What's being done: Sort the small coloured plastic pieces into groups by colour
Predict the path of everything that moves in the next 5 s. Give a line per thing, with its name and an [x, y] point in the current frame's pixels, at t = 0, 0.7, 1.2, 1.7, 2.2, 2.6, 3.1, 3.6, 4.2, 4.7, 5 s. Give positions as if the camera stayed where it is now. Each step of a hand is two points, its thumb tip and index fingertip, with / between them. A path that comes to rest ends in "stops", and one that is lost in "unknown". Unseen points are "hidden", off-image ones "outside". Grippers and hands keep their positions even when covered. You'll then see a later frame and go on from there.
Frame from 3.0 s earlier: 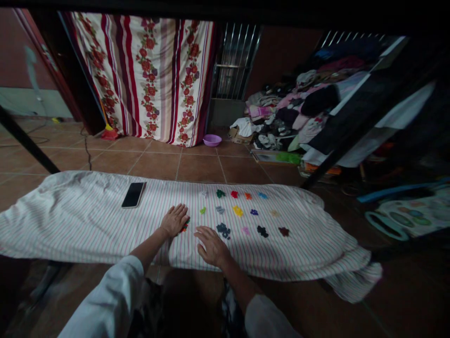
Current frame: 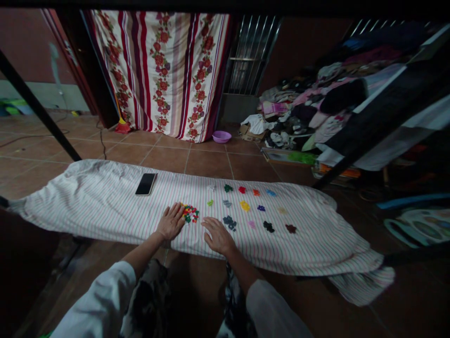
small green plastic piece: hidden hidden hidden hidden [200, 214] [211, 206] [212, 208] [232, 196] [231, 189] hidden hidden
left hand: [182, 220]/[186, 208] [180, 224]/[183, 211] [173, 218]/[172, 208] [182, 219]/[183, 207] stops
right hand: [206, 234]/[201, 224] [206, 234]/[201, 224] [206, 230]/[201, 223] [202, 214]/[197, 210] [203, 215]/[200, 213] [214, 208]/[211, 205] [214, 210]/[212, 207] [234, 199]/[231, 196] [234, 191]/[231, 188] [231, 194]/[227, 191] [212, 204]/[209, 202]

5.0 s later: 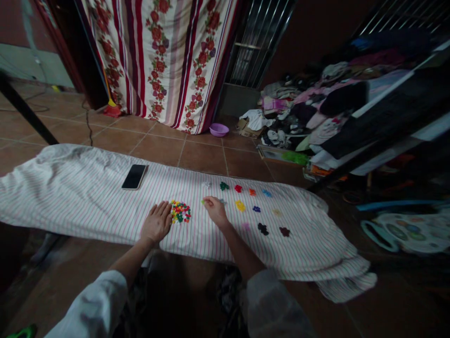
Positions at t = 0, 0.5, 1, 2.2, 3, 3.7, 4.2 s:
small orange plastic piece: hidden hidden hidden hidden [187, 222] [191, 222] [210, 218]
left hand: [171, 217]/[172, 206] [169, 215]/[170, 206] [169, 224]/[166, 210] [163, 251]/[166, 234] [170, 233]/[169, 230] [170, 232]/[171, 226] [169, 234]/[170, 224]
right hand: [207, 203]/[203, 201] [189, 222]/[185, 220] [182, 225]/[179, 221] [196, 246]/[189, 236] [191, 225]/[187, 220] [191, 223]/[189, 221] [213, 221]/[208, 217]

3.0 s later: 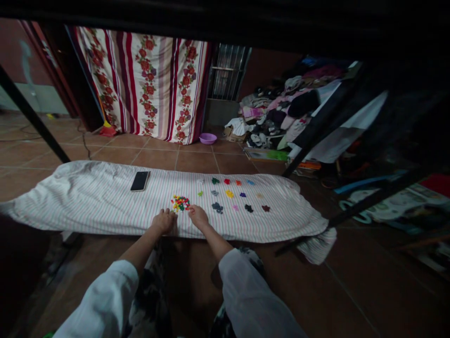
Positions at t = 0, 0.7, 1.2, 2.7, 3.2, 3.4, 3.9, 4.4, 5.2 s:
small orange plastic piece: [188, 210] [191, 210] [207, 205] [243, 186] [242, 186] hidden hidden hidden hidden
left hand: [176, 218]/[174, 218] [175, 218]/[176, 215] [175, 220]/[175, 214] [174, 221]/[176, 213] [173, 220]/[175, 213] [174, 219]/[176, 213] [174, 220]/[176, 213] [179, 223]/[170, 213] [193, 207]/[187, 194]
right hand: [192, 212]/[188, 209] [192, 211]/[190, 210] [209, 207]/[205, 204] [245, 189]/[242, 187] [243, 187]/[241, 184] [243, 188]/[240, 183] [219, 192]/[213, 188] [197, 212]/[192, 207] [198, 212]/[194, 206]

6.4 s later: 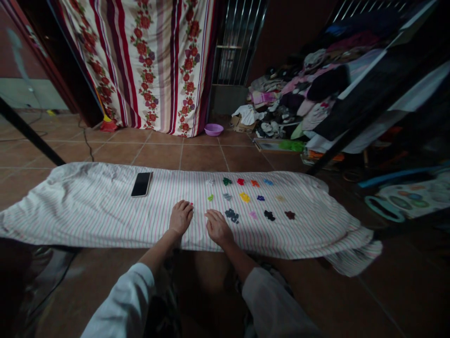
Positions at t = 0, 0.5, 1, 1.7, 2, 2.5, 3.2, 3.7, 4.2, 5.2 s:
left hand: [192, 212]/[194, 209] [191, 215]/[187, 202] [199, 207]/[198, 197] [197, 220]/[201, 210] [193, 217]/[195, 205] [197, 209]/[197, 197] [182, 208]/[181, 196] [197, 218]/[197, 205] [198, 220]/[198, 206] [187, 212]/[187, 201]

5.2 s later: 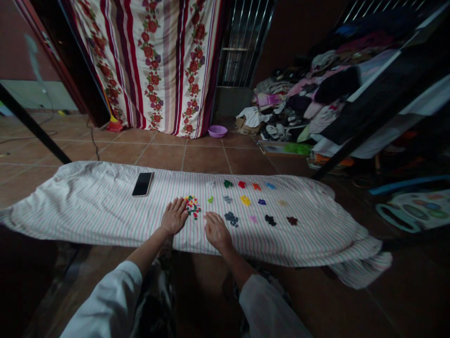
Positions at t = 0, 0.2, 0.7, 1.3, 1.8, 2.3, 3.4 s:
left hand: [186, 213]/[187, 202] [185, 219]/[186, 206] [177, 222]/[178, 209] [180, 229]/[169, 216] [182, 221]/[175, 210] [178, 234]/[179, 229] [181, 226]/[167, 215]
right hand: [208, 224]/[202, 216] [208, 224]/[202, 216] [208, 224]/[202, 216] [205, 219]/[199, 217] [203, 224]/[198, 221] [205, 227]/[198, 224] [196, 216]/[197, 217]

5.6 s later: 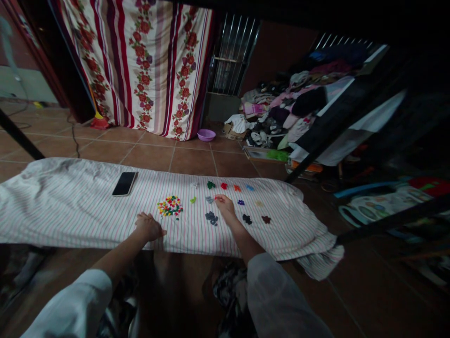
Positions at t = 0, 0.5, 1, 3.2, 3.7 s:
small red plastic piece: [216, 199] [224, 196] [232, 194] [222, 186] hidden

